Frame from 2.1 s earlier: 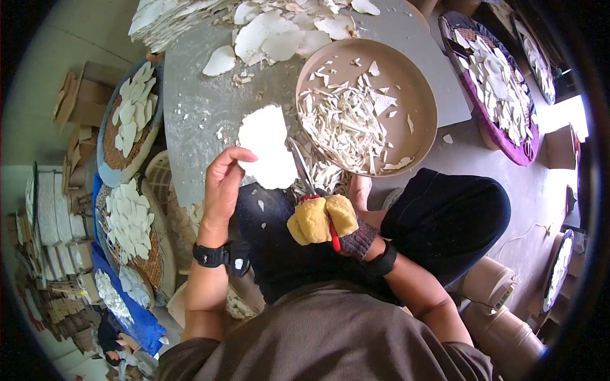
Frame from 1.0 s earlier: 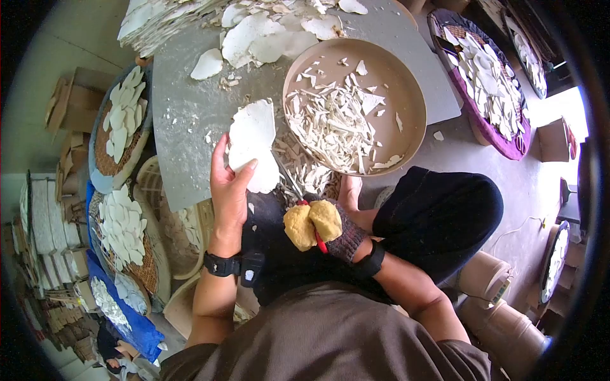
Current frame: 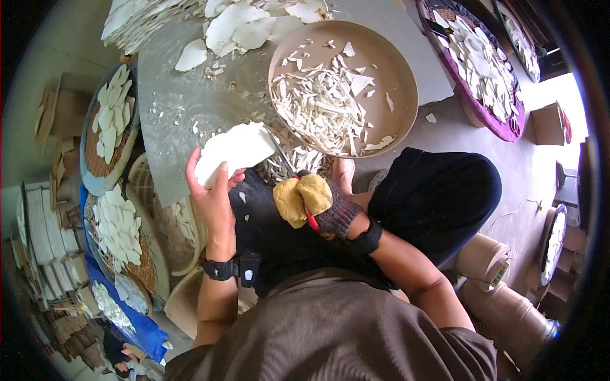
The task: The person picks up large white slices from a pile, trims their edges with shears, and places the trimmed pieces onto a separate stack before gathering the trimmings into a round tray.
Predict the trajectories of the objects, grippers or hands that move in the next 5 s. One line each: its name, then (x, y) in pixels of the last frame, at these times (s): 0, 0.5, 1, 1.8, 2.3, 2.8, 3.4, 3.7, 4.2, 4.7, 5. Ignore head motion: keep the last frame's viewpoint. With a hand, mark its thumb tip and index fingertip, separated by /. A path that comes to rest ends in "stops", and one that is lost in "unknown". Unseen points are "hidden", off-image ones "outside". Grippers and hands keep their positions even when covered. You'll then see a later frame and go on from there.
red shears with yellow padded handles: (295, 177) (295, 181) (292, 185) (291, 192) (280, 193) (290, 190) (286, 200) (293, 186) stops
large oblong white slice: (234, 152) (235, 151) (231, 154) (231, 151) (223, 157) (231, 163) (225, 154) (246, 162) (251, 166) (252, 174) (255, 179)
left hand: (224, 165)/(206, 150) (221, 160)/(206, 143) (219, 156)/(198, 139) (229, 152)/(213, 130) (241, 168)/(237, 159) (237, 166)/(233, 153) (223, 155)/(208, 140) (243, 160)/(227, 137) (251, 166)/(228, 139) (253, 175)/(236, 141) (255, 178)/(242, 143)
right hand: (295, 192)/(288, 189) (292, 194)/(284, 196) (309, 174)/(286, 184) (304, 199)/(290, 198) (301, 200)/(279, 202) (301, 198)/(284, 196) (292, 221)/(284, 210) (311, 194)/(292, 195) (295, 195)/(286, 194) (294, 204)/(285, 199) (299, 193)/(285, 195)

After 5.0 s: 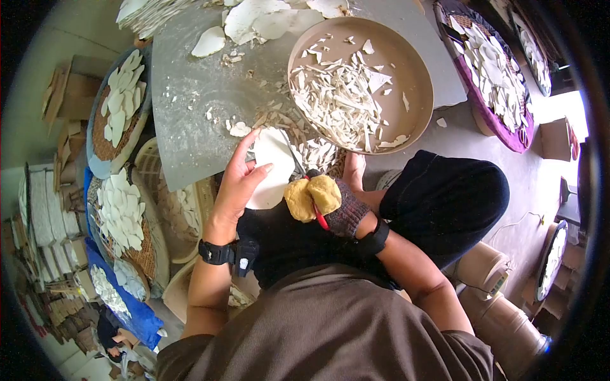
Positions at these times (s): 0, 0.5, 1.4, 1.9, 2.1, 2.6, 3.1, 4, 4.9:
red shears with yellow padded handles: (306, 177) (308, 177) (308, 181) (307, 179) (306, 185) (306, 189) (307, 182) (287, 180) (333, 159)
large oblong white slice: (270, 168) (269, 174) (249, 150) (255, 144) (251, 141) (239, 175) hidden hidden hidden
left hand: (270, 167)/(259, 130) (271, 177)/(267, 137) (249, 154)/(216, 132) (250, 150)/(224, 128) (245, 147)/(225, 121) (230, 177)/(222, 149) (123, 217)/(118, 211) (241, 195)/(239, 185) (221, 167)/(223, 160)
right hand: (312, 185)/(297, 187) (320, 180)/(300, 182) (326, 172)/(304, 180) (313, 189)/(303, 186) (331, 179)/(312, 185) (307, 200)/(302, 192) (305, 196)/(301, 190) (287, 200)/(288, 192) (350, 160)/(331, 159)

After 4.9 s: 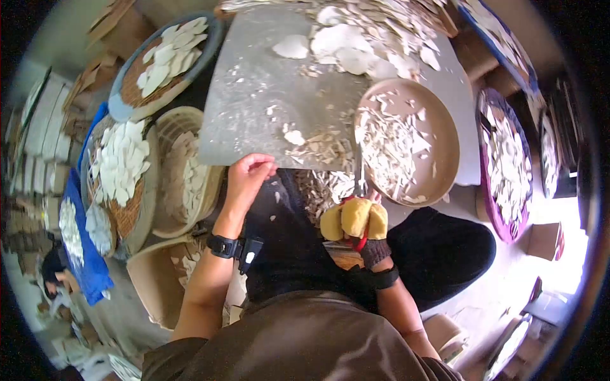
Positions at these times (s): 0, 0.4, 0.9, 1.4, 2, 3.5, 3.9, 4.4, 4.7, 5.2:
red shears with yellow padded handles: (360, 197) (347, 205) (339, 206) (338, 211) (343, 205) (346, 203) (346, 200) (352, 198) (345, 201) (337, 203)
round white slice: (354, 60) (354, 60) (354, 60) (354, 60) (328, 100) (324, 169) (328, 175) (324, 161) (322, 166) (317, 160)
left hand: (271, 164)/(274, 159) (295, 135)/(299, 131) (184, 251)/(183, 245) (328, 81)/(331, 73) (322, 86)/(325, 84) (332, 171)/(332, 148) (336, 176)/(339, 150) (327, 163)/(325, 142) (325, 165)/(327, 147) (321, 159)/(310, 138)
right hand: (374, 204)/(358, 197) (363, 213)/(340, 210) (352, 214)/(330, 213) (331, 227)/(327, 221) (346, 217)/(335, 212) (347, 212)/(332, 207) (354, 209)/(337, 203) (359, 207)/(348, 200) (349, 211)/(337, 206) (359, 201)/(336, 202)

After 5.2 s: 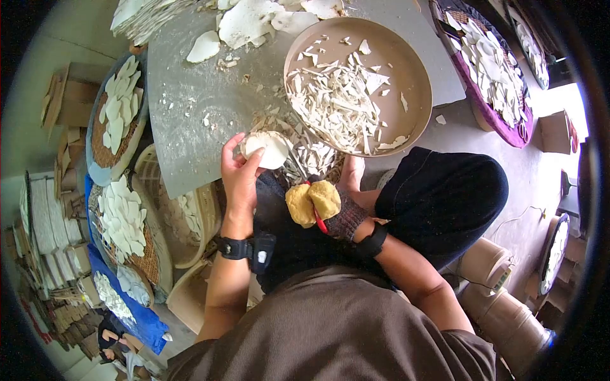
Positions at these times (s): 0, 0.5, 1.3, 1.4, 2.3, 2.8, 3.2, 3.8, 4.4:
red shears with yellow padded handles: (307, 182) (305, 183) (307, 182) (307, 182) (305, 180) (304, 187) (296, 195) (310, 197) hidden
white slice with brown blemish: (295, 22) (295, 22) (295, 22) (295, 22) (295, 22) (295, 22) (295, 22) (282, 22) (238, 115)
left hand: (261, 150)/(244, 133) (266, 150)/(255, 130) (273, 154)/(267, 134) (271, 153)/(266, 134) (268, 154)/(268, 140) (261, 155)/(255, 137) (165, 146)/(163, 134) (261, 30)/(258, 36) (216, 124)/(212, 116)
right hand: (330, 170)/(305, 181) (307, 197)/(296, 195) (315, 185)/(303, 188) (317, 184)/(303, 187) (316, 187)/(303, 186) (308, 195)/(297, 197) (301, 212)/(296, 210) (322, 173)/(312, 178) (340, 156)/(326, 159)

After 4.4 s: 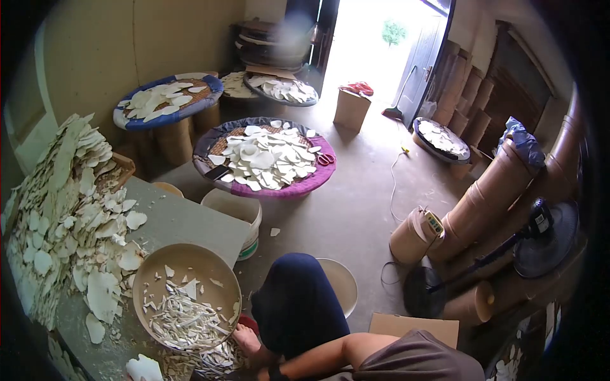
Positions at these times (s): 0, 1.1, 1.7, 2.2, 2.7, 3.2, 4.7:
red shears with yellow padded handles: hidden (207, 373) (207, 377) (217, 376) outside (219, 371) (208, 378)
white slice with brown blemish: (144, 369) outside (169, 380) outside outside outside (167, 380)
left hand: (140, 379)/(134, 374) outside/(162, 380) outside/(160, 380) outside/(158, 377) outside outside outside/(166, 376)
right hand: (211, 350)/(209, 356) (211, 371)/(205, 376) (214, 373)/outside (217, 357)/(220, 378) (221, 367)/outside (226, 375)/outside (218, 380)/outside

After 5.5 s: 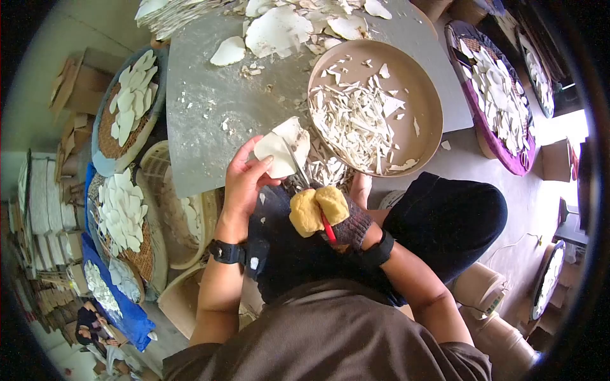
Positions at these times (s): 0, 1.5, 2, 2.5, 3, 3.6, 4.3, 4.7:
red shears with yellow padded handles: (310, 189) (318, 196) (291, 272) (304, 241) (324, 201) (324, 207) (318, 206) (314, 207)
white slice with brown blemish: (280, 150) (189, 188) hidden hidden hidden hidden hidden hidden
triangular white offcut: hidden (295, 131) (295, 131) (260, 149) (236, 177) hidden hidden hidden
small brown-rimmed slice: hidden hidden hidden hidden hidden (336, 39) (299, 71) (265, 101)
left hand: (267, 158)/(260, 137) (182, 192)/(180, 180) (294, 153)/(283, 156) (241, 151)/(241, 142) (217, 192)/(216, 179) (206, 145)/(204, 130) (288, 76)/(304, 65) (247, 107)/(242, 101)
right hand: (324, 198)/(304, 200) (346, 189)/(316, 203) (301, 271)/(289, 261) (308, 244)/(304, 238) (341, 206)/(322, 210) (338, 215)/(319, 220) (317, 228)/(313, 220) (331, 216)/(308, 216)

